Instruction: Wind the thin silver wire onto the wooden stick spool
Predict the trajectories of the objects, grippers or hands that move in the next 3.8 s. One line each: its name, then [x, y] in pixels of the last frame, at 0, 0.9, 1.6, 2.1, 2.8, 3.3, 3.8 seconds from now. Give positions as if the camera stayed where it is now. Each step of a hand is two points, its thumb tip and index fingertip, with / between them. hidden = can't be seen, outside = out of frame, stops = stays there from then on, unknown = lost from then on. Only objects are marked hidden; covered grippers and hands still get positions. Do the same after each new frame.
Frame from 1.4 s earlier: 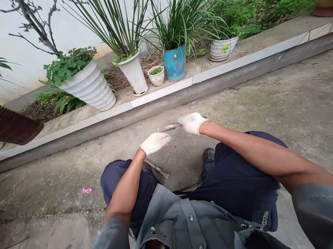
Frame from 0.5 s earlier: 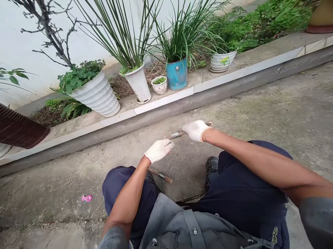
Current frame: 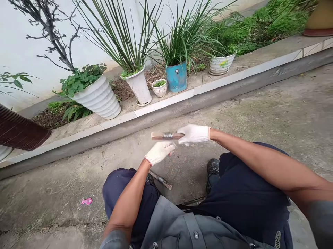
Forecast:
wooden stick spool with thick silver wire coil: [173, 136] [175, 139] [173, 133] [173, 130] [176, 140] [181, 149] [175, 136]
thin silver wire: [170, 140] [172, 144] [178, 152] [171, 136] [172, 144] [174, 150] [172, 141]

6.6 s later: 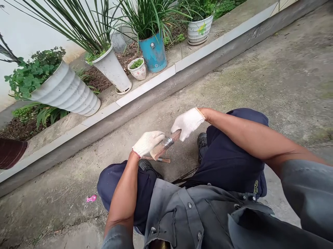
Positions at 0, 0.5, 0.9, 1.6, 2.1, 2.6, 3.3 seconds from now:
wooden stick spool with thick silver wire coil: [170, 140] [170, 119] [171, 143] [175, 133] [158, 120] [162, 107] [161, 104]
thin wooden stick with small wire coil: [159, 159] [158, 157] [161, 160] [157, 160] [157, 161] [150, 157] [150, 152]
thin silver wire: [166, 138] [166, 128] [167, 138] [166, 135] [153, 125] [156, 111] [158, 111]
left hand: [164, 137]/[164, 143] [164, 136]/[164, 143] [163, 134]/[163, 143] [160, 134]/[160, 141] [156, 125]/[155, 133] [153, 112]/[153, 118] [160, 116]/[160, 121]
right hand: [179, 140]/[179, 137] [180, 122]/[178, 120] [181, 141]/[181, 138] [187, 130]/[184, 130] [167, 125]/[167, 122] [170, 106]/[168, 106] [167, 105]/[168, 103]

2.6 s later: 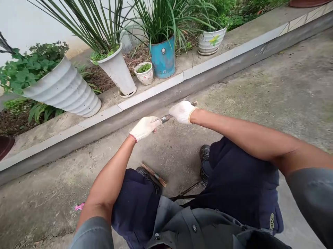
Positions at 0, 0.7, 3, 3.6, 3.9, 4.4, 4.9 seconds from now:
wooden stick spool with thick silver wire coil: [169, 117] [168, 113] hidden [175, 120] [181, 148] [172, 112] [181, 145]
thin wooden stick with small wire coil: [154, 174] [154, 168] [154, 168] [155, 170] stops
thin silver wire: [162, 121] [164, 121] [171, 142] [168, 128] [172, 143] [169, 124] [173, 143]
left hand: [161, 123]/[159, 129] [167, 127]/[166, 132] [167, 137]/[165, 143] [166, 135]/[162, 143] [167, 136]/[163, 143] [167, 133]/[166, 139] [168, 140]/[165, 146]

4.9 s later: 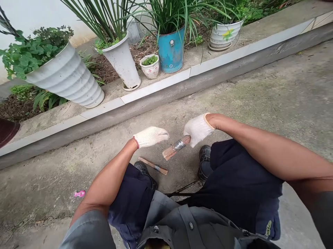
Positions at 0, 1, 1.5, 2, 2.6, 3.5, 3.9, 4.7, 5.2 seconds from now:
wooden stick spool with thick silver wire coil: [182, 143] [183, 142] [179, 120] [177, 130] [180, 145] [173, 123] [170, 115] [170, 121] [179, 157]
thin wooden stick with small wire coil: [153, 166] [152, 171] [155, 167] [154, 169] [153, 170] [152, 172] [153, 171] [154, 175] [150, 184]
thin silver wire: [173, 140] [177, 140] [173, 127] [171, 134] [174, 139] [175, 140] [173, 125] [170, 129] [171, 151]
left hand: [169, 137]/[165, 142] [174, 137]/[170, 143] [172, 134]/[170, 141] [174, 135]/[171, 140] [172, 136]/[170, 141] [168, 134]/[167, 140] [174, 134]/[173, 141] [173, 138]/[170, 145] [167, 146]/[167, 151]
right hand: [193, 146]/[195, 141] [194, 148]/[196, 143] [189, 124]/[190, 122] [185, 138]/[188, 135] [189, 145]/[190, 141] unknown

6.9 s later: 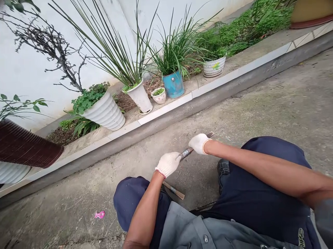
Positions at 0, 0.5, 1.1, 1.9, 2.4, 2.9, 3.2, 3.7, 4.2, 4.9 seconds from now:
wooden stick spool with thick silver wire coil: [187, 151] [180, 140] [186, 153] [179, 128] [171, 122] [177, 143] [172, 123] [181, 138] [174, 125] [180, 144]
thin wooden stick with small wire coil: [173, 190] [173, 188] [171, 186] [166, 181] [166, 180] [167, 178] [166, 178] [165, 180] [166, 179] [166, 176]
thin silver wire: [182, 156] [178, 147] [179, 151] [171, 132] [167, 128] [170, 138] [169, 129] [173, 138] [171, 132] [174, 142]
left hand: [181, 157]/[181, 162] [179, 152]/[180, 161] [174, 148]/[175, 152] [167, 134]/[166, 138] [170, 133]/[169, 139] [166, 134]/[164, 139] [169, 134]/[167, 140] [169, 137]/[167, 143] [171, 137]/[169, 143] [172, 140]/[169, 145]
right hand: [199, 152]/[196, 150] [187, 149]/[190, 148] [198, 150]/[195, 150] [186, 128]/[185, 127] [174, 126]/[179, 124] [185, 141]/[186, 139] [175, 129]/[179, 128] [191, 136]/[189, 135] [178, 133]/[182, 131] [190, 148]/[190, 145]

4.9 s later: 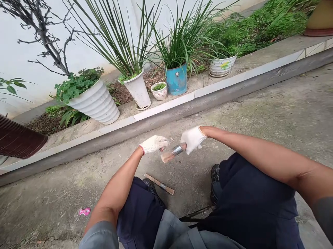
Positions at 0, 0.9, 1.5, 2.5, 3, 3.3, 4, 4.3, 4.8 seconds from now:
wooden stick spool with thick silver wire coil: [178, 149] [180, 154] [175, 128] [177, 129] [180, 161] [174, 134] [178, 158] [173, 137] [180, 137]
thin wooden stick with small wire coil: [160, 184] [159, 187] [162, 184] [163, 188] stops
thin silver wire: [172, 146] [174, 149] [173, 136] [174, 139] [174, 153] [173, 141] [174, 152] [171, 142] [173, 141]
left hand: [170, 144]/[166, 149] [170, 147]/[165, 152] [176, 146]/[174, 153] [177, 149]/[173, 157] [173, 149]/[167, 153] [178, 149]/[175, 155] [172, 148]/[165, 154] [175, 145]/[170, 153] [172, 144]/[169, 149]
right hand: [189, 154]/[190, 150] [192, 153]/[191, 151] [181, 133]/[183, 132] [185, 133]/[185, 132] [192, 162]/[191, 158] [179, 141]/[184, 140] [190, 157]/[188, 155] [178, 144]/[182, 142] [190, 138]/[188, 136]

